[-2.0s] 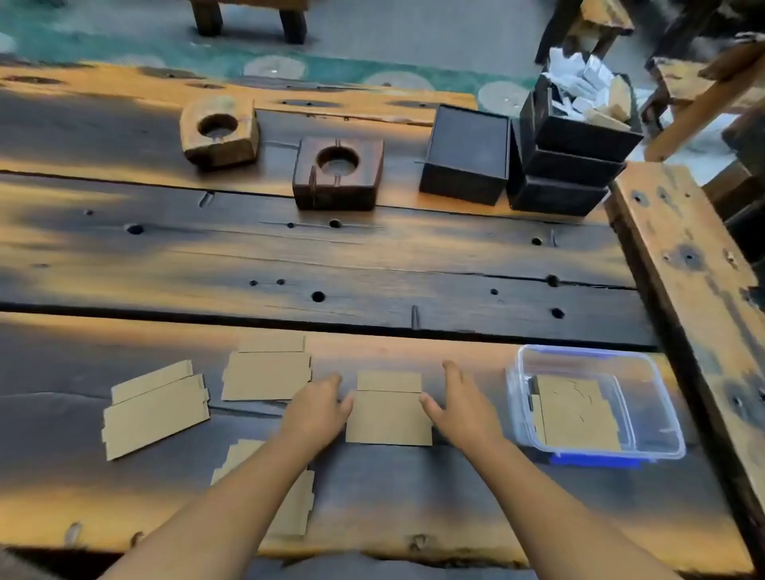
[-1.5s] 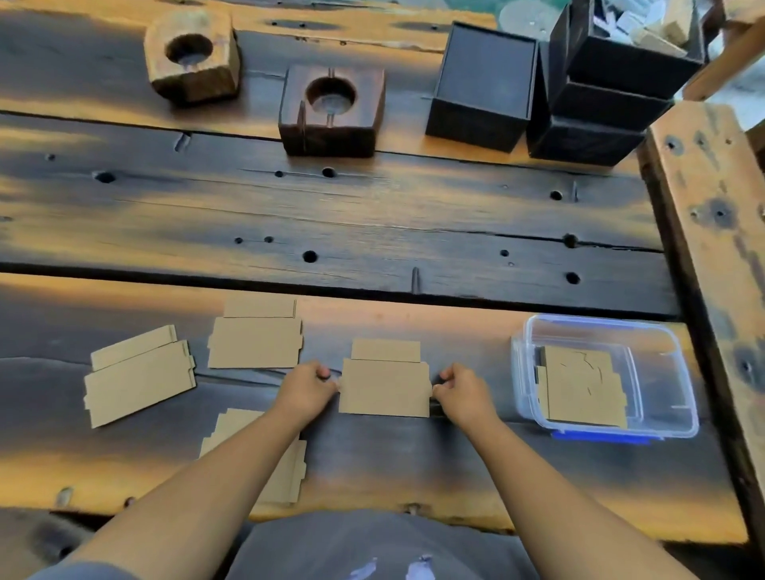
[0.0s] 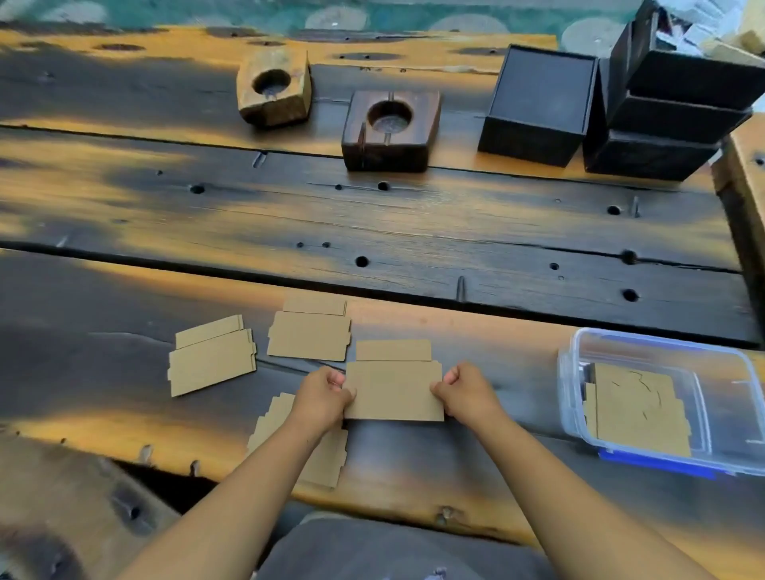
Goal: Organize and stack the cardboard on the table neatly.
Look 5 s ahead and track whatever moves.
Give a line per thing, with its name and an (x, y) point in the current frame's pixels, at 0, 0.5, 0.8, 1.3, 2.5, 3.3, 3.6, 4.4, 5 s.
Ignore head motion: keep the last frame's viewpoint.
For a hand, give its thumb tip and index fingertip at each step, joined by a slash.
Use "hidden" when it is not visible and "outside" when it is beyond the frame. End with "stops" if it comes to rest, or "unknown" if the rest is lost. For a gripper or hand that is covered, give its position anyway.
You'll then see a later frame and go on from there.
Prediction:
flat brown cardboard pieces: (393, 383) (314, 355) (297, 337) (302, 325) (306, 327) (293, 359) (278, 413) (292, 446) (295, 440)
left hand: (350, 392)/(344, 386) (279, 357)/(270, 352) (263, 341)/(257, 340) (270, 329)/(265, 328) (278, 329)/(271, 326) (267, 357)/(251, 353) (251, 411)/(244, 393) (258, 442)/(263, 423) (258, 438)/(263, 423)
right hand: (434, 385)/(446, 387) (357, 364)/(365, 365) (339, 344)/(345, 343) (342, 334)/(349, 330) (345, 335)/(350, 334) (336, 366)/(348, 363) (325, 416)/(336, 417) (336, 458)/(344, 458) (337, 452)/(344, 451)

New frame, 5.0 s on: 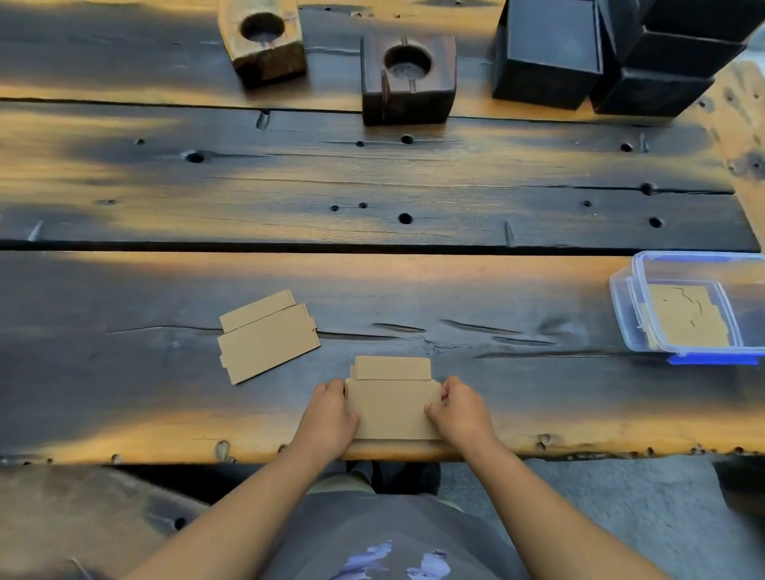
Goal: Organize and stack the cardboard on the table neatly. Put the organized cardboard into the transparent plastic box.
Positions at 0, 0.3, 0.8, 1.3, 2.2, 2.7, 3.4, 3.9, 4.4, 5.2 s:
flat brown cardboard pieces: (393, 402) (393, 402) (394, 401) (371, 397) (265, 330) (265, 329) (267, 329) (300, 326) (413, 340) (631, 435)
left hand: (351, 408)/(349, 394) (348, 403)/(343, 386) (363, 406)/(351, 396) (338, 410)/(321, 404) (231, 348)/(223, 342) (231, 343)/(223, 340) (238, 341)/(228, 338) (272, 337)/(263, 332) (384, 339)/(364, 324) (599, 427)/(578, 400)
right hand: (433, 406)/(444, 404) (430, 396)/(446, 396) (427, 400)/(440, 403) (404, 388)/(424, 383) (298, 317)/(312, 313) (298, 315)/(310, 311) (296, 316)/(309, 312) (330, 320)/(339, 320) (447, 348)/(459, 351) (670, 452)/(672, 451)

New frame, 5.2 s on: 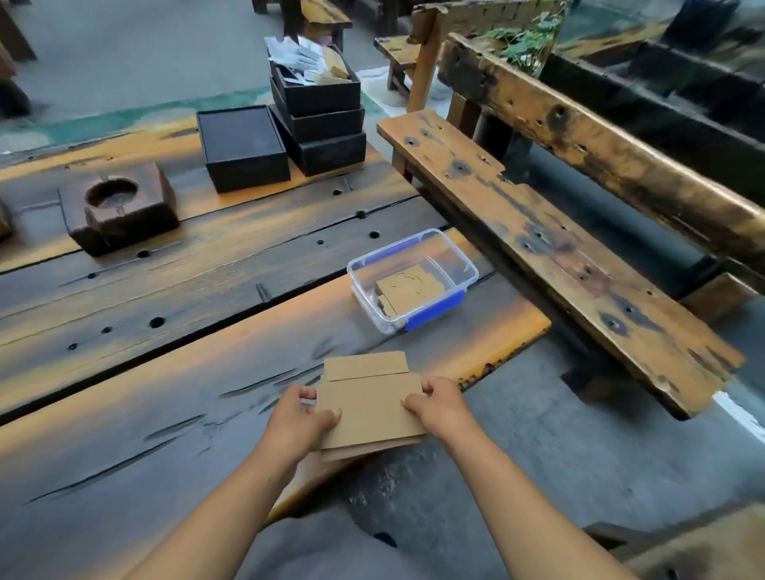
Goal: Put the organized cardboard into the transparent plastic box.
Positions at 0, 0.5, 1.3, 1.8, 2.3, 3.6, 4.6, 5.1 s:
flat brown cardboard pieces: (369, 404) (410, 318) (423, 253) (419, 259) (416, 274) (415, 290) (417, 291) (439, 273)
left hand: (338, 413)/(321, 400) (381, 321)/(369, 312) (405, 263)/(389, 261) (398, 269)/(388, 261) (402, 281)/(389, 273) (398, 287)/(386, 286) (403, 287)/(389, 292) (447, 255)/(430, 245)
right hand: (403, 400)/(403, 398) (438, 310)/(441, 309) (444, 241)/(443, 241) (439, 252)/(443, 249) (434, 265)/(438, 264) (427, 282)/(426, 272) (423, 280)/(426, 275) (460, 260)/(464, 252)

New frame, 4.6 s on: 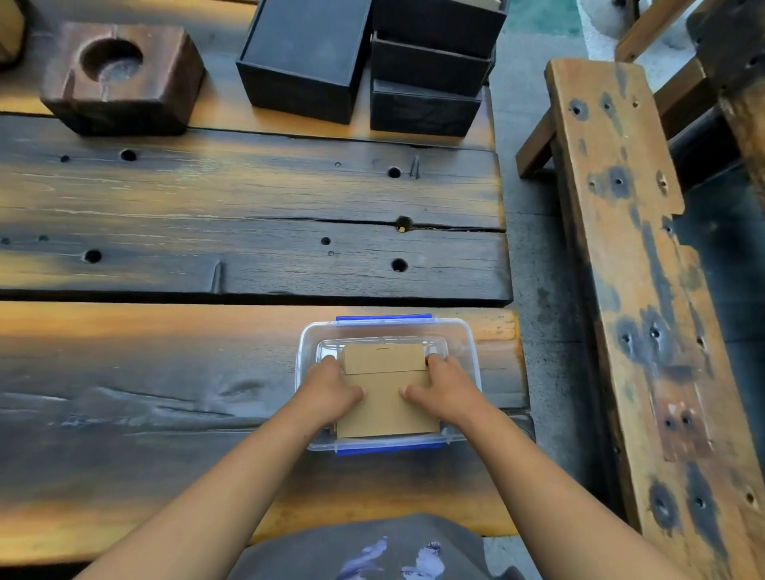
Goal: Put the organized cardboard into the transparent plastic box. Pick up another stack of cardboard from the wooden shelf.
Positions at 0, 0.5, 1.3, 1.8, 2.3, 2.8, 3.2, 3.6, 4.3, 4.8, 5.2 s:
flat brown cardboard pieces: (385, 392) (406, 413) stops
left hand: (360, 390)/(347, 375) (429, 406)/(428, 359) outside outside unknown
right hand: (400, 386)/(420, 367) (449, 415)/(476, 388) outside outside unknown

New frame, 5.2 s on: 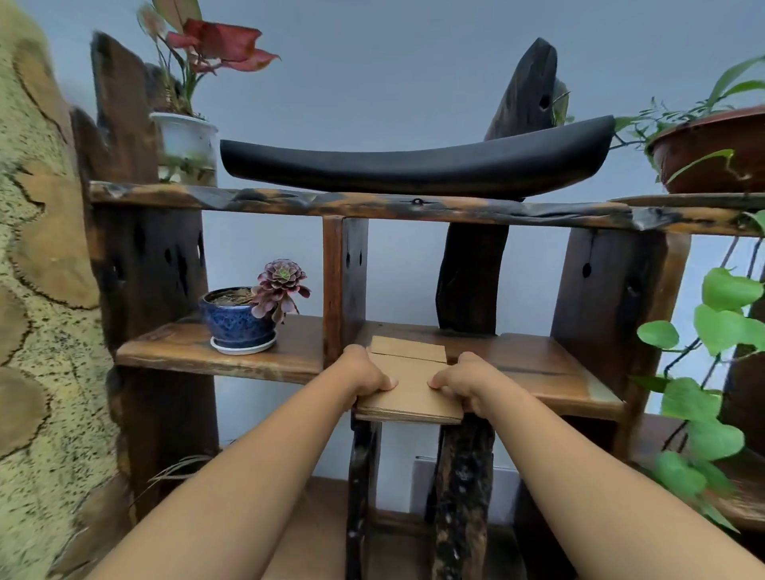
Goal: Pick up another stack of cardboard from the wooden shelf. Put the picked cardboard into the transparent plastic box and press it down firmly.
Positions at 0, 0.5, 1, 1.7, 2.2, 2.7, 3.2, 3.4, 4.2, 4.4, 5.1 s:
thick brown cardboard stack: (409, 381) outside hidden hidden hidden hidden hidden hidden hidden hidden hidden
left hand: (400, 381)/(365, 363) outside unknown
right hand: (427, 385)/(443, 374) outside outside unknown

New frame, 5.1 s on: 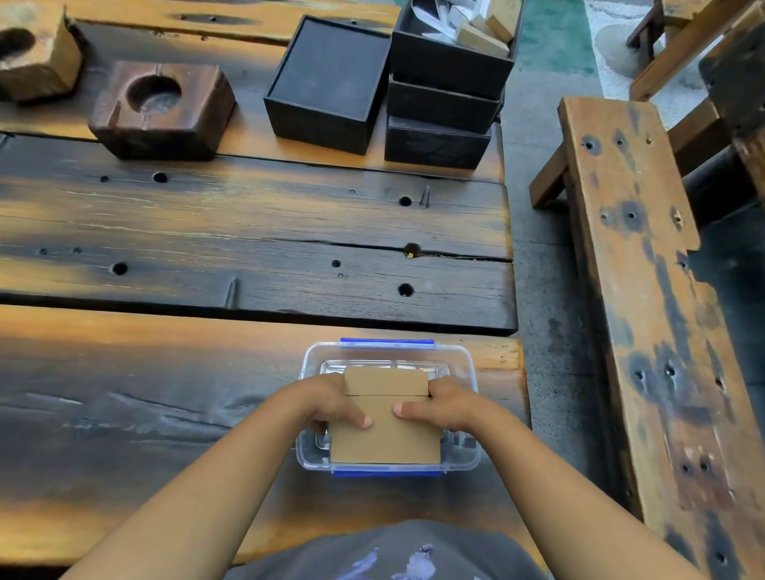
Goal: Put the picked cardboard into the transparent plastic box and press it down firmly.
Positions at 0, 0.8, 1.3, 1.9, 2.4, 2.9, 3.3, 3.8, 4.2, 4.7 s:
thick brown cardboard stack: (385, 416) (390, 421) (391, 422) (390, 421) (390, 427) (387, 428) (386, 430) (388, 432) (386, 433) (387, 395)
left hand: (374, 423)/(355, 402) (379, 429)/(362, 404) (380, 428)/(356, 394) (378, 425)/(357, 404) (375, 430)/(357, 411) (364, 417)/(355, 404) (367, 420)/(349, 406) (367, 438)/(357, 400) (372, 441)/(354, 416) (374, 402)/(359, 384)
right hand: (393, 406)/(406, 394) (399, 409)/(407, 396) (396, 412)/(406, 393) (398, 414)/(410, 395) (403, 415)/(410, 408) (404, 421)/(410, 403) (407, 426)/(417, 414) (408, 435)/(425, 396) (400, 425)/(409, 420) (395, 382)/(405, 366)

